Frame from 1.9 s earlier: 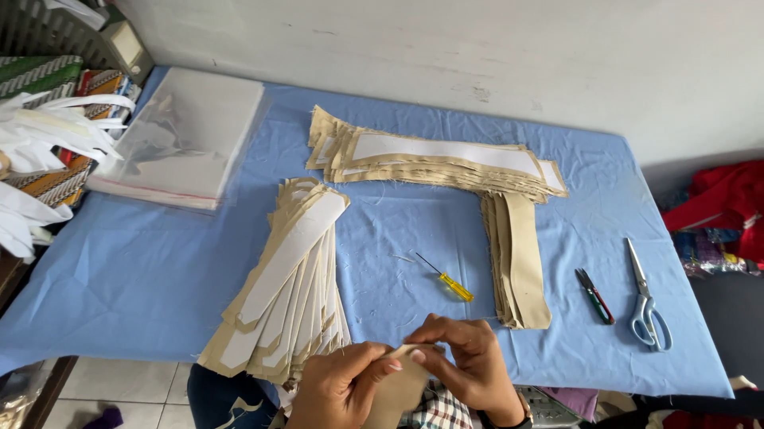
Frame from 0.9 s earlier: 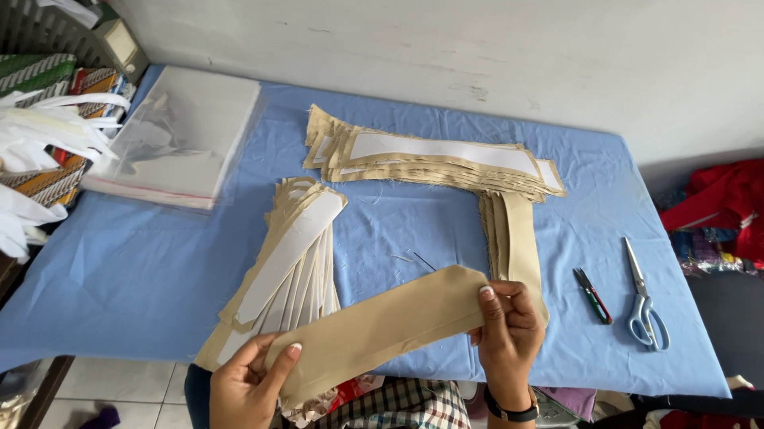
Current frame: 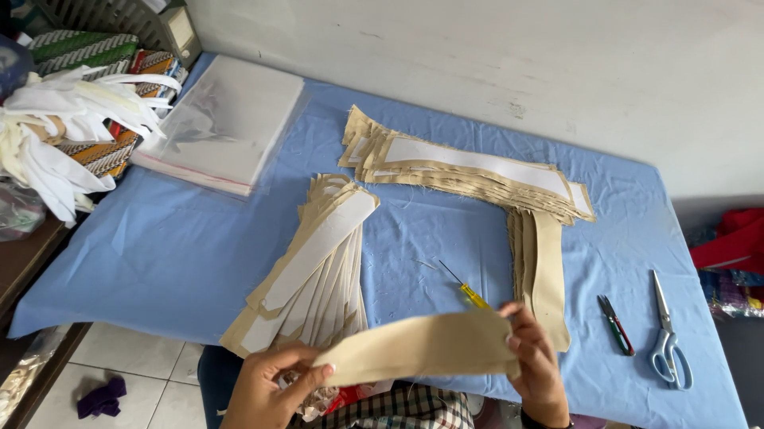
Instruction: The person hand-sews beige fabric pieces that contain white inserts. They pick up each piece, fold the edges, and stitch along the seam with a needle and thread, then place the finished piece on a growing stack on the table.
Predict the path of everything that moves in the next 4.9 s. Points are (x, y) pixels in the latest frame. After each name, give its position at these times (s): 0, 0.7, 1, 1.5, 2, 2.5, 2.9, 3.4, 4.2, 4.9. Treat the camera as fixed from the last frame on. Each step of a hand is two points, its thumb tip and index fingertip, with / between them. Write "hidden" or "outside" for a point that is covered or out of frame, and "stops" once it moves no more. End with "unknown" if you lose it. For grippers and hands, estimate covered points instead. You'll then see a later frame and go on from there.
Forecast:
beige fabric cuff piece: (420, 347) (570, 265) (550, 272) (557, 277) (565, 282) stops
beige fabric cuff piece: (316, 250) (316, 250) (316, 250) (315, 249) (316, 250) (361, 277) (419, 326) (435, 360) (429, 367) (426, 355)
yellow-handled screwdriver: (466, 290) (466, 290) (466, 290) (466, 290) (476, 293) (515, 290) stops
left hand: (330, 372)/(334, 363) (285, 307)/(279, 286) (270, 301)/(251, 290) (280, 297)/(253, 291) (276, 293)/(263, 287) (343, 324)/(346, 319) (403, 365)/(425, 360) (432, 389)/(404, 393) (441, 397)/(447, 398) (435, 378)/(452, 372)
right hand: (509, 342)/(501, 323) (555, 312)/(546, 304) (557, 297)/(554, 299) (558, 309)/(566, 315) (473, 305)/(479, 298) (438, 314)/(457, 300) (466, 349)/(449, 339) (486, 366)/(456, 363) (478, 387)/(464, 398) (464, 386)/(456, 373)

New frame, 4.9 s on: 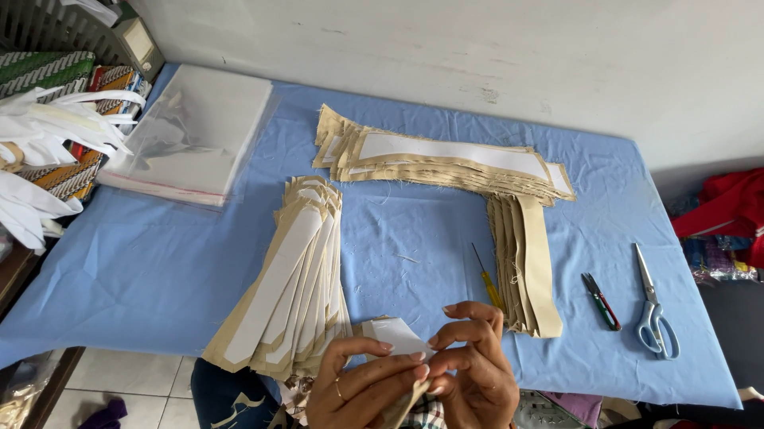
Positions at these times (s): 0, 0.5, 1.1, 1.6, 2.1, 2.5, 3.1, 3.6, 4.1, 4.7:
beige fabric cuff piece: (396, 352) (394, 353) (414, 401) (413, 384) (401, 389) (412, 382) (387, 338) (380, 360) (404, 388) (405, 381)
left hand: (404, 375)/(422, 367) (388, 357)/(403, 349) (398, 413)/(369, 422) (374, 343)/(386, 372) (361, 348)/(372, 392) (379, 354)/(399, 344) (386, 357)/(389, 358) (401, 355)/(398, 325) (377, 363)/(367, 361) (360, 340)/(364, 341)
right hand: (434, 380)/(429, 367) (421, 384)/(420, 345) (428, 346)/(411, 368) (423, 315)/(440, 351) (400, 330)/(405, 360) (404, 361)/(404, 336) (408, 354)/(416, 334) (417, 348)/(409, 349) (422, 342)/(418, 353) (429, 330)/(426, 336)

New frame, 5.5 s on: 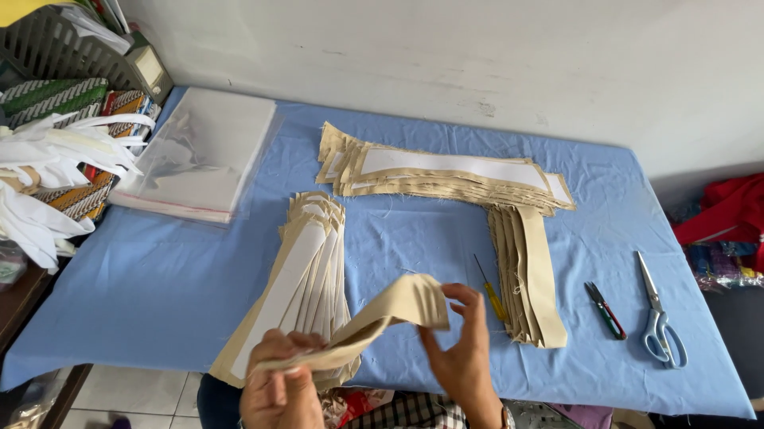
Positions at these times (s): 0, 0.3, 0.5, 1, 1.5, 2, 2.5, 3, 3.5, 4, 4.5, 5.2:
beige fabric cuff piece: (370, 319) (384, 334) (413, 341) (425, 376) (410, 393) (409, 388) (399, 408) (404, 373) (399, 382) (396, 382) (399, 378) (396, 370)
left hand: (303, 362)/(305, 354) (294, 415)/(291, 401) (291, 421)/(296, 404) (407, 362)/(413, 330) (419, 421)/(415, 339) (402, 370)/(406, 352) (394, 358)/(398, 379) (382, 332)/(383, 340) (381, 316)/(381, 332) (382, 318)/(382, 337) (378, 321)/(382, 332) (362, 328)/(382, 317)
right hand: (418, 322)/(447, 287) (450, 313)/(466, 276) (462, 306)/(487, 282) (441, 338)/(436, 339) (424, 357)/(437, 342) (437, 352)/(421, 343) (397, 405)/(410, 392) (414, 358)/(403, 359) (397, 332)/(397, 355) (397, 337)/(377, 353) (401, 331)/(398, 338) (423, 330)/(423, 369)

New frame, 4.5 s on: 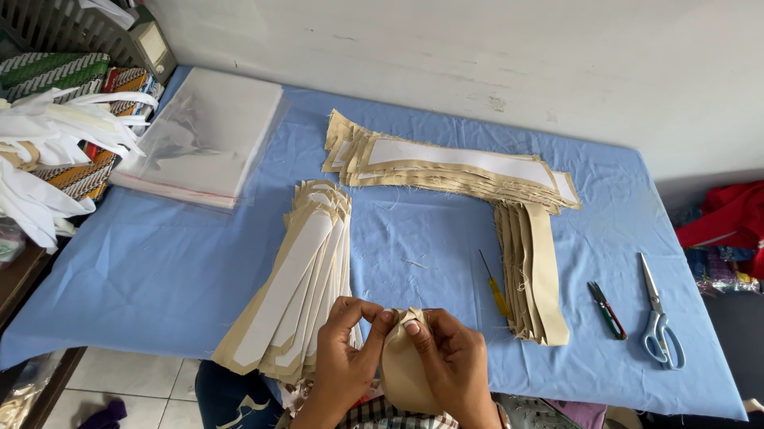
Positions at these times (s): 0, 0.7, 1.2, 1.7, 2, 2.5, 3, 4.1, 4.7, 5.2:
beige fabric cuff piece: (408, 372) (405, 364) (408, 365) (407, 360) (393, 368) (403, 395) (405, 390) (397, 392) (403, 392) (408, 397)
left hand: (389, 314)/(392, 326) (374, 320)/(393, 310) (403, 340)/(397, 342) (402, 344)/(399, 347) (400, 349)/(393, 360) (403, 354)/(402, 364) (397, 349)/(403, 347) (394, 350)/(400, 351) (402, 366)/(398, 362) (407, 372)/(407, 369)
right hand: (412, 325)/(407, 332) (434, 325)/(432, 364) (433, 317)/(429, 354) (435, 325)/(442, 311) (424, 334)/(422, 338) (431, 339)/(436, 351) (435, 342)/(427, 342) (420, 356)/(423, 360) (443, 351)/(442, 357) (435, 336)/(431, 343)

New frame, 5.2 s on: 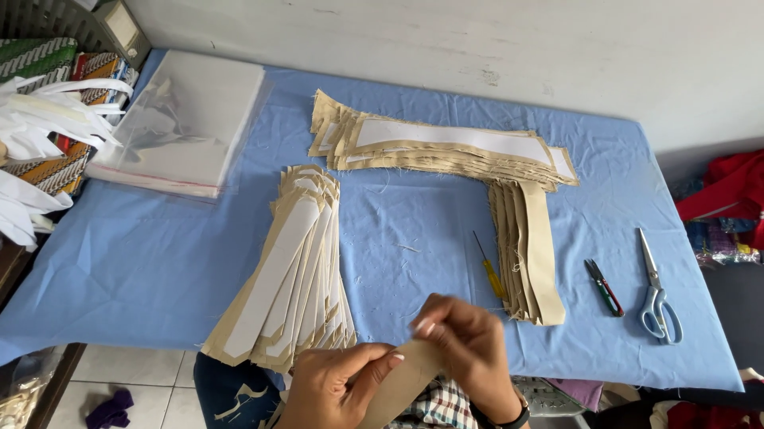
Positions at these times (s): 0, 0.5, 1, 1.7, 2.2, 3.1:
beige fabric cuff piece: (396, 387) (387, 391) (396, 332) (381, 339) (372, 364) (485, 268)
left hand: (395, 361)/(395, 358) (387, 360)/(389, 354) (328, 358)/(317, 354) (326, 343)/(344, 325) (346, 352)/(356, 337) (272, 310)/(275, 300)
right hand: (423, 325)/(419, 331) (414, 348)/(408, 330) (506, 276)/(501, 284) (456, 308)/(455, 295) (432, 303)/(416, 314) (528, 299)/(516, 293)

